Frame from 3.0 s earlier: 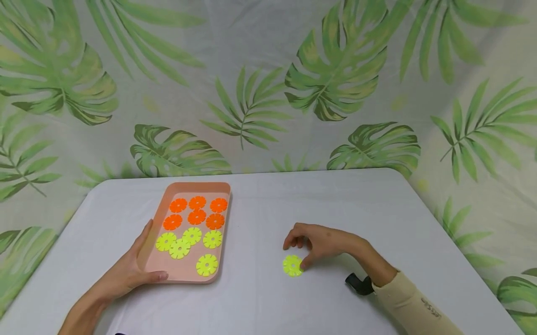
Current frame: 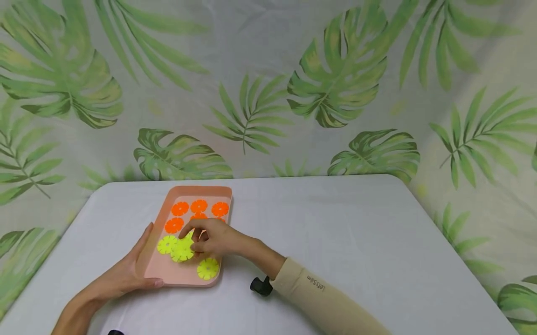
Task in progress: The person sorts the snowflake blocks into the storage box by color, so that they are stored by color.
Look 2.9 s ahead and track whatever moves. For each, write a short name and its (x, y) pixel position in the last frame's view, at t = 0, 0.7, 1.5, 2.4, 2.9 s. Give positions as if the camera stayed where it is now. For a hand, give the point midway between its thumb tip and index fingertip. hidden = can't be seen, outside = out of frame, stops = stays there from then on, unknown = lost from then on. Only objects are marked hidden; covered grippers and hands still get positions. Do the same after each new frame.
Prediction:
yellow snowflake block: (182, 249) (168, 260) (162, 270) stops
yellow snowflake block: (180, 251) (180, 251) (180, 251) (182, 257) (183, 263)
right hand: (192, 244) (175, 256) (184, 250) (190, 259) (191, 260)

